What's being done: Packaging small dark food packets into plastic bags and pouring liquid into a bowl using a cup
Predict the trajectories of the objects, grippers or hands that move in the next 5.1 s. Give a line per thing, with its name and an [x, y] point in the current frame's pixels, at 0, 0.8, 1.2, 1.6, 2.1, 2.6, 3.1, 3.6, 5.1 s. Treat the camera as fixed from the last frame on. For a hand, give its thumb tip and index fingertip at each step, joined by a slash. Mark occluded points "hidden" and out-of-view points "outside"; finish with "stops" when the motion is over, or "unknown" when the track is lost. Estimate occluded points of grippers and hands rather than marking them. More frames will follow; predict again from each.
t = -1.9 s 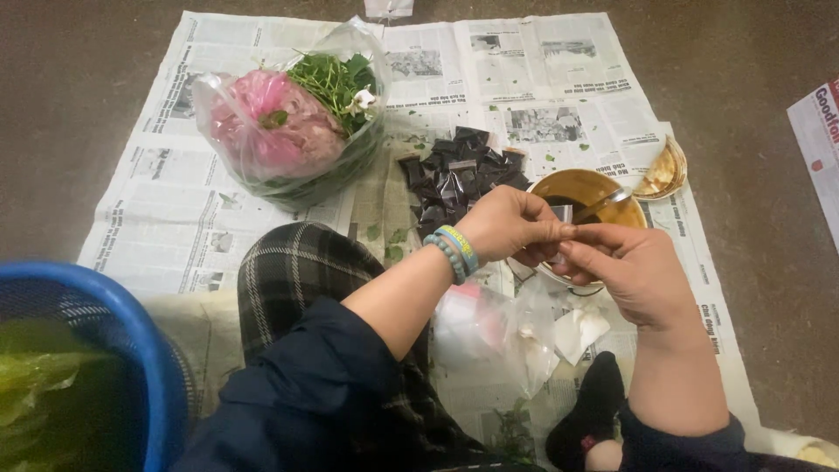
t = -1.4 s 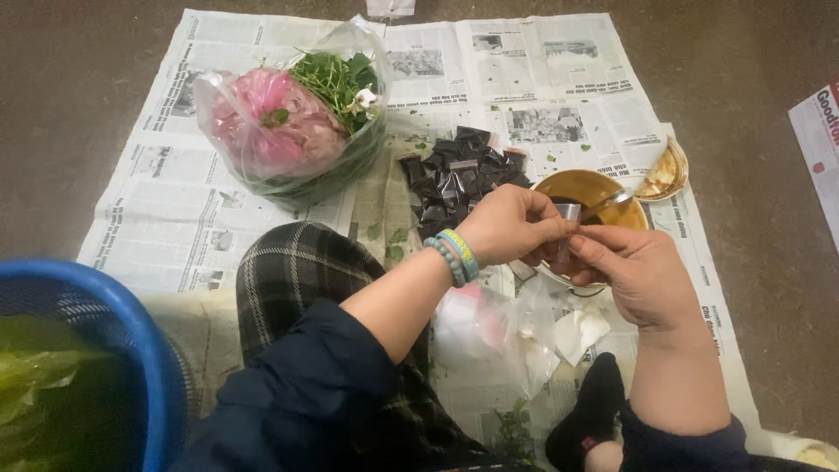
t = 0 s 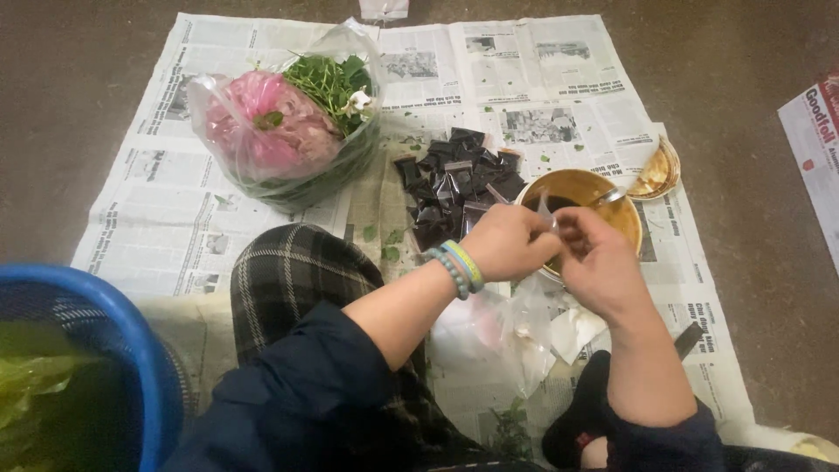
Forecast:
small clear zip bag: [547, 215] [567, 237] [556, 202] [549, 184] [539, 194] [561, 214] [569, 213] [573, 209] [576, 216]
green plastic cup: hidden hidden [559, 250] [538, 249] [550, 222] [642, 167] [648, 157] [655, 155] [560, 260]
left hand: [550, 244]/[544, 252] [554, 252]/[548, 245] [547, 202]/[545, 205] [543, 184]/[545, 183] [531, 197]/[532, 194] [561, 208]/[558, 204] [560, 207]/[567, 199] [569, 206]/[571, 195] [564, 208]/[576, 186]
right hand: [557, 242]/[552, 220] [576, 238]/[573, 218] [595, 238]/[598, 224] [551, 270]/[555, 267] [559, 234]/[567, 241] [672, 201]/[687, 196] [670, 186]/[697, 186] [693, 183]/[706, 183] [580, 223]/[584, 217]

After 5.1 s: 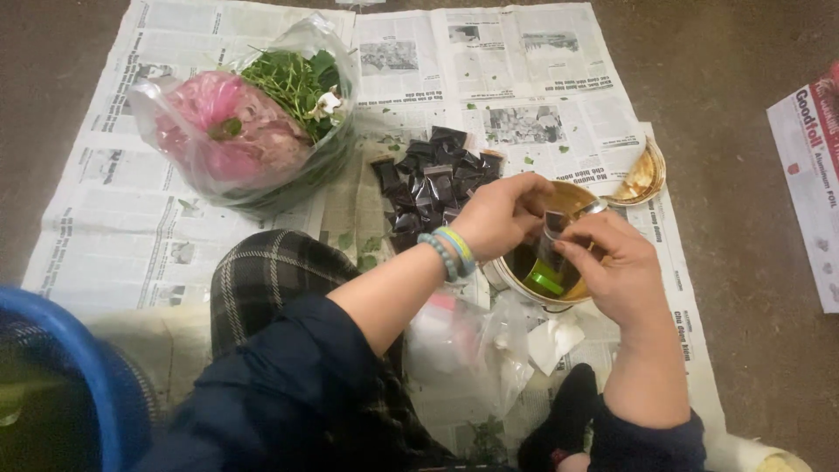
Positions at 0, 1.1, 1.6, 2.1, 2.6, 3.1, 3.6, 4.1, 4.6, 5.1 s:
small clear zip bag: hidden hidden hidden hidden hidden hidden [488, 337] [526, 239] [518, 222] [529, 219]
left hand: [541, 228]/[555, 205] [556, 236]/[548, 231] [542, 206]/[535, 214] [480, 153]/[472, 165] [470, 156]/[465, 173] [471, 157]/[472, 152] [493, 175]/[484, 164] [529, 224]/[522, 229] [524, 219]/[506, 232] [523, 221]/[516, 229]
right hand: [557, 247]/[560, 242] [554, 243]/[568, 211] [570, 237]/[588, 214] [545, 237]/[557, 215] [488, 349]/[487, 359] [453, 337]/[453, 330] [496, 339]/[499, 339] [536, 239]/[531, 223] [521, 242]/[523, 211] [529, 233]/[531, 212]

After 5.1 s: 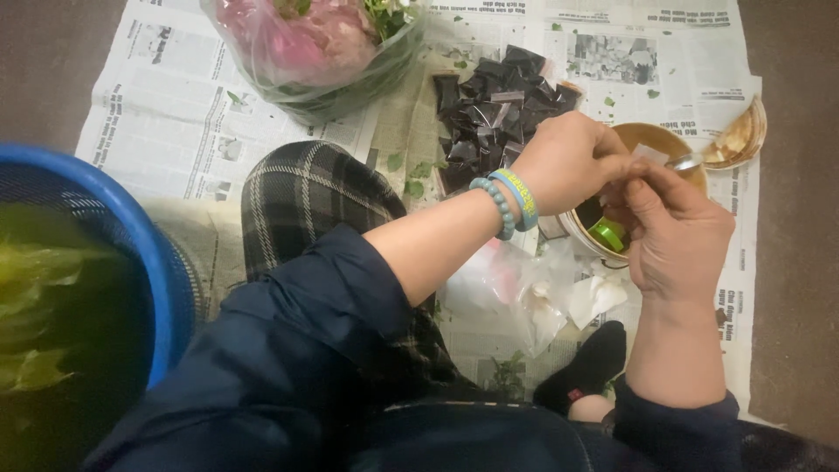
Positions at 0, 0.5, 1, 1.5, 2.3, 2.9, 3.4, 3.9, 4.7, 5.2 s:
green plastic cup: [604, 229] [604, 229] [604, 229] [604, 229] [604, 229] [604, 229] [573, 199] [621, 162] [751, 121] [766, 114]
small clear zip bag: [638, 168] [637, 170] [630, 169] [607, 157] [618, 200] [603, 142] [604, 141] [603, 152] [620, 173] [617, 178]
left hand: [634, 169]/[618, 178] [638, 170]/[624, 176] [606, 187]/[603, 192] [609, 207]/[601, 232] [582, 211]/[604, 214] [593, 151]/[588, 151] [590, 146]/[591, 147] [592, 160]/[595, 157] [613, 165]/[622, 156] [618, 166]/[625, 154]
right hand: [634, 185]/[640, 161] [638, 188]/[641, 163] [620, 196]/[620, 173] [628, 189]/[621, 179] [618, 203]/[634, 184] [618, 220]/[629, 211] [572, 213]/[576, 209] [637, 176]/[639, 181] [774, 157]/[805, 154] [810, 157]/[827, 157]

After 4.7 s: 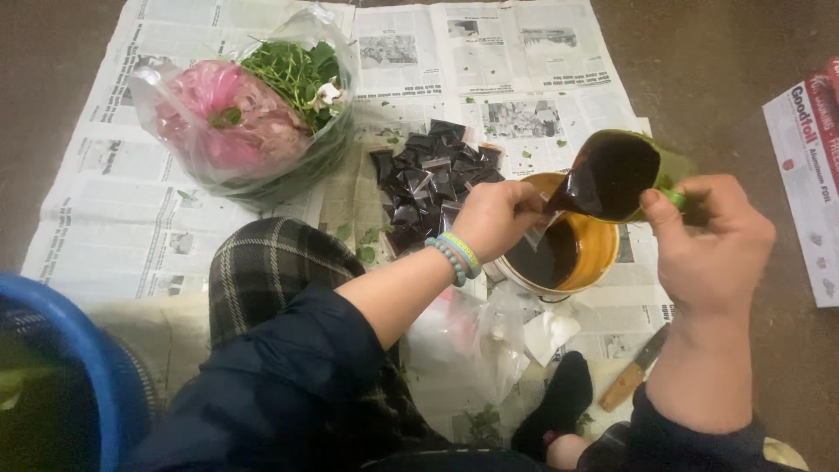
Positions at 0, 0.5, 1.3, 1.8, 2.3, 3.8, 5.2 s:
green plastic cup: [620, 176] [629, 169] [535, 259] [544, 267] stops
left hand: [531, 219]/[536, 211] [536, 220]/[539, 209] [534, 222]/[531, 219] [529, 218]/[532, 212] [527, 214]/[541, 189] [544, 216]/[541, 219] [480, 141]/[477, 139]
right hand: [650, 199]/[670, 195] [677, 196]/[688, 195] [541, 256]/[545, 250] [546, 253]/[541, 210] [558, 241]/[552, 234] [544, 227]/[553, 205] [458, 271]/[465, 262]

